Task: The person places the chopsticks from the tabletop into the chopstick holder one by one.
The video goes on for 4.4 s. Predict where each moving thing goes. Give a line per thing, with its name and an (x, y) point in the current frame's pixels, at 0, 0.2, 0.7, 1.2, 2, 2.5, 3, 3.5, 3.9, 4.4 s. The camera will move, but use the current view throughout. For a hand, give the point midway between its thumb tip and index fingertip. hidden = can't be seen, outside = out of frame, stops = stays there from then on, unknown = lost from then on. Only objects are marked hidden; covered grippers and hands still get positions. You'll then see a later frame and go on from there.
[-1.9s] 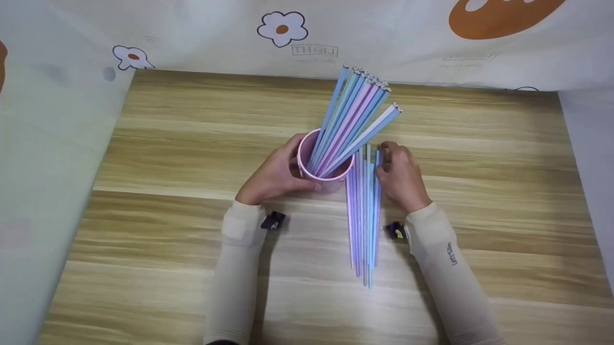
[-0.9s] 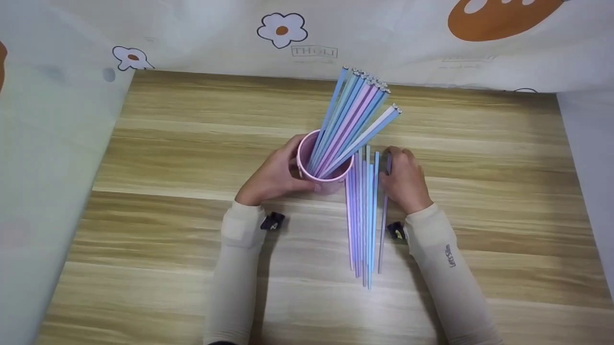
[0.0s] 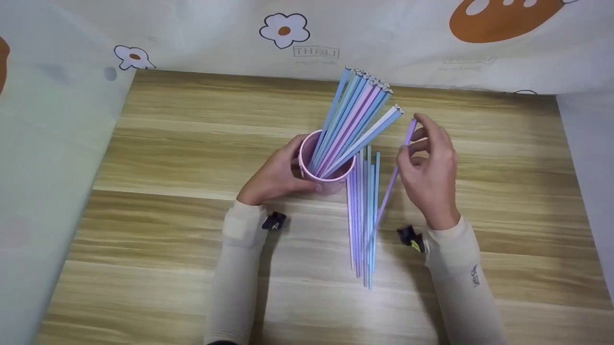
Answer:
purple chopstick: (391, 185) (395, 176) (441, 159) (420, 136) (373, 140) (362, 140) stops
right hand: (406, 133) (423, 128) (505, 130) (480, 115) (401, 115) (386, 122) (384, 138) (377, 156) (374, 162) (376, 162)

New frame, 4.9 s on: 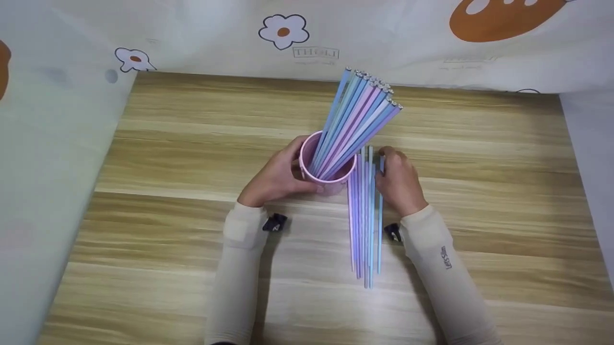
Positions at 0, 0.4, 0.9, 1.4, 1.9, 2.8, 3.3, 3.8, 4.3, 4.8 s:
blue chopstick: (381, 215) (382, 211) (395, 181) (413, 155) (434, 141) (379, 142) (366, 146) stops
right hand: (376, 164) (380, 159) (412, 130) (456, 119) (503, 112) (415, 114) (390, 123) (401, 125) (381, 148) (373, 168)

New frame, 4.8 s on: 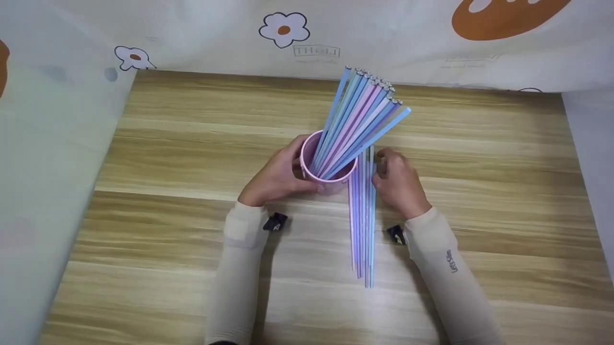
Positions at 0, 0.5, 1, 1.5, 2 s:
blue chopstick: (373, 225) (375, 225) (379, 225) (382, 211) (390, 195)
right hand: (374, 167) (373, 169) (372, 171) (380, 157) (402, 140)

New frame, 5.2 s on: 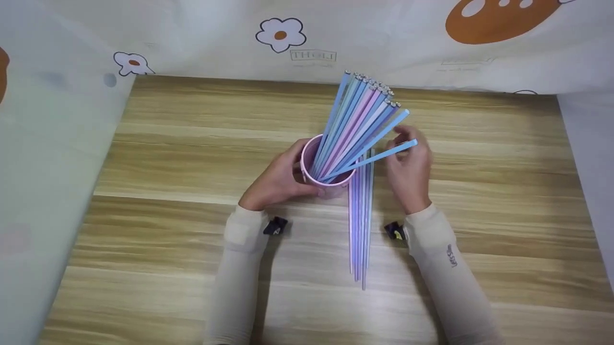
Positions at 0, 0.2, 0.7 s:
right hand: (390, 138) (376, 150) (369, 164)

